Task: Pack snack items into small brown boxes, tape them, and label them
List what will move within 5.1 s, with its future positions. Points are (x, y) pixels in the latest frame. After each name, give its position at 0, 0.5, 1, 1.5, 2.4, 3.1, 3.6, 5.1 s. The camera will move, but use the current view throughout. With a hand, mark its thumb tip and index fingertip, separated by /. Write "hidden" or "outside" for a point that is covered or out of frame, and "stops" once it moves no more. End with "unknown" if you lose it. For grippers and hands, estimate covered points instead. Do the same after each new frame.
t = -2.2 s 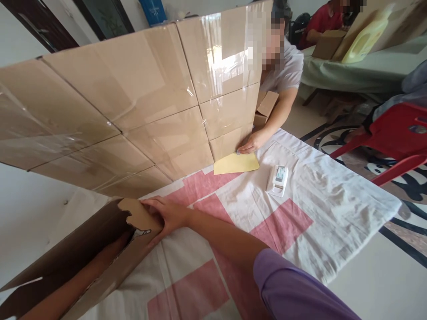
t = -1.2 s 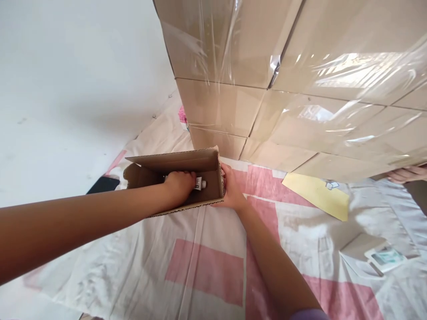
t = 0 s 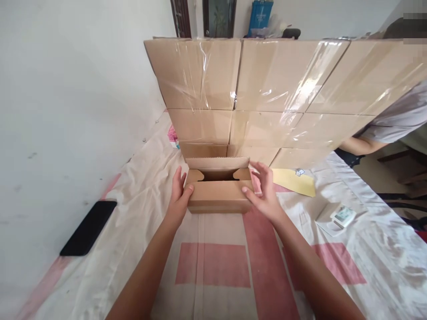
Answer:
left hand: (189, 184)/(179, 166) (209, 191)/(213, 181) (233, 204)/(227, 178) stops
right hand: (241, 186)/(249, 162) (242, 192)/(239, 180) (348, 222)/(343, 225) (335, 220)/(351, 226) (334, 225)/(346, 233) (336, 220)/(345, 226) (337, 218)/(345, 225) (334, 234)/(332, 238)

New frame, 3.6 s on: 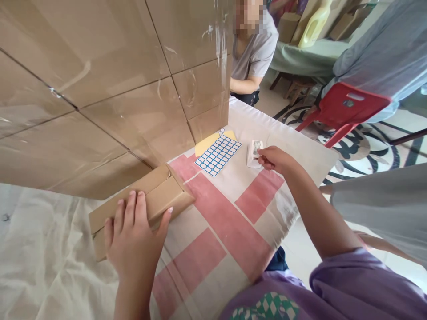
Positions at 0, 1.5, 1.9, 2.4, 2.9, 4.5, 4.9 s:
small brown cardboard box: (141, 210) (138, 208) (139, 209) (149, 202) (151, 201) (144, 206) (144, 206)
piece of clear tape: hidden hidden (254, 170) (140, 195) (139, 191) hidden hidden
small blue-bordered label: hidden hidden hidden hidden hidden (220, 130) (195, 141)
left hand: (167, 209)/(140, 190) (169, 208)/(141, 189) (169, 207)/(142, 188) (169, 204)/(138, 195) (167, 204)/(147, 190) (164, 206)/(153, 185) (164, 206)/(153, 187)
right hand: (255, 151)/(259, 154) (257, 164)/(257, 168) (253, 169)/(257, 173) (144, 191)/(145, 192) (146, 186)/(147, 188) (220, 129)/(223, 126) (196, 143)/(200, 143)

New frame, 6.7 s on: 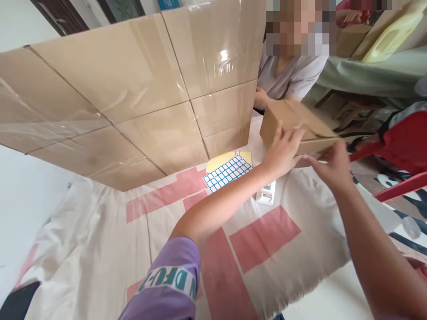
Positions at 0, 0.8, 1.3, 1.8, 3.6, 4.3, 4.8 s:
small brown cardboard box: (297, 132) (269, 125) stops
small brown cardboard box: hidden hidden (68, 158) (75, 144) outside (127, 272) (124, 275)
pink and white soft pack: hidden hidden (80, 168) (71, 168) hidden outside (52, 280)
left hand: (302, 153)/(305, 137) (215, 183)/(215, 187) (80, 193)/(79, 192) (95, 172)/(83, 167) outside (79, 255)/(96, 231) (74, 263)/(94, 233)
right hand: (299, 155)/(322, 136) (257, 154)/(260, 157) (79, 205)/(79, 197) (75, 157)/(79, 149) outside (19, 307)/(26, 208) (93, 278)/(42, 255)

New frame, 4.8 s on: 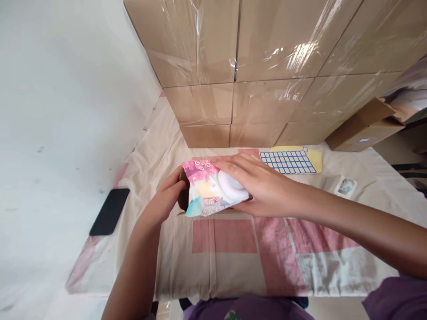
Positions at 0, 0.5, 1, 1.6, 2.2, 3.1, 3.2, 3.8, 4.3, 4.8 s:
small brown cardboard box: (217, 210) (225, 191) (226, 191) (226, 192) (228, 190) (240, 185) stops
pink and white soft pack: (215, 187) (219, 190) (226, 196) hidden hidden hidden hidden hidden hidden hidden
piece of clear tape: hidden hidden hidden hidden hidden hidden hidden hidden (338, 204) (295, 191)
left hand: (187, 185)/(195, 170) (192, 183)/(200, 163) (191, 172)/(200, 167) (194, 184)/(195, 183) (208, 195)/(211, 191) (238, 205)/(242, 178) stops
right hand: (227, 199)/(208, 167) (235, 203)/(222, 185) (240, 189)/(234, 188) (266, 202)/(272, 177) (258, 192)/(258, 167) (338, 194)/(348, 200) (341, 193)/(348, 197) unknown

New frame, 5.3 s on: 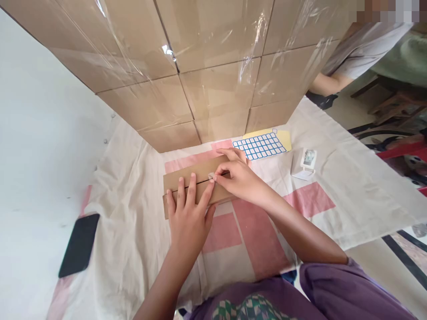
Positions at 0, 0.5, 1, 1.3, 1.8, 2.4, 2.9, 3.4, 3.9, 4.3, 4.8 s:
sheet of blue-bordered labels: (259, 147) (259, 147) (255, 149) (252, 150) (256, 149) (266, 158) (268, 161) (268, 166) (271, 164) (261, 151) (260, 145)
small blue-bordered label: hidden hidden hidden hidden hidden hidden hidden (288, 155) (288, 151) (275, 163) (255, 183)
left hand: (212, 202)/(212, 182) (209, 201)/(213, 182) (209, 201)/(214, 178) (210, 199)/(215, 175) (214, 198)/(217, 174) (305, 202)/(319, 195) (289, 161)/(290, 149) (282, 156)/(285, 154) (289, 155)/(289, 150) (280, 153)/(284, 151) (249, 186)/(250, 175)
right hand: (215, 176)/(217, 184) (215, 166)/(225, 165) (269, 146)/(279, 136) (270, 145)/(273, 139) (275, 138)/(279, 145) (287, 149)/(285, 159) (295, 157)/(293, 169) (291, 158)/(293, 170) (292, 155)/(287, 165) (282, 135)/(289, 142) (262, 154)/(260, 161)

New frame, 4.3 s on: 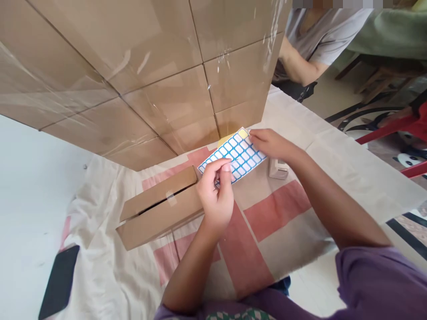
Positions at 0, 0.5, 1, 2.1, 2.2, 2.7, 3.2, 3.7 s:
small brown cardboard box: (162, 207) (162, 207) (167, 203) (180, 198) (179, 199) (175, 198) (172, 200) (203, 218)
piece of clear tape: (171, 199) hidden hidden hidden hidden (176, 195) (186, 208) (202, 226)
small blue-bordered label: (228, 175) (204, 202) (210, 176) (207, 182) hidden hidden hidden hidden
left hand: (225, 166)/(231, 163) (198, 206)/(197, 195) (158, 211)/(151, 199) (171, 192)/(171, 194) (172, 192)/(172, 192) (174, 192)/(165, 185) (171, 185)/(169, 185) (181, 219)/(183, 213)
right hand: (248, 137)/(254, 145) (212, 168)/(215, 174) (208, 173)/(215, 181) (200, 183)/(215, 188) (201, 185)/(217, 187) (197, 181)/(192, 167) (197, 219)/(183, 177) (228, 252)/(223, 209)

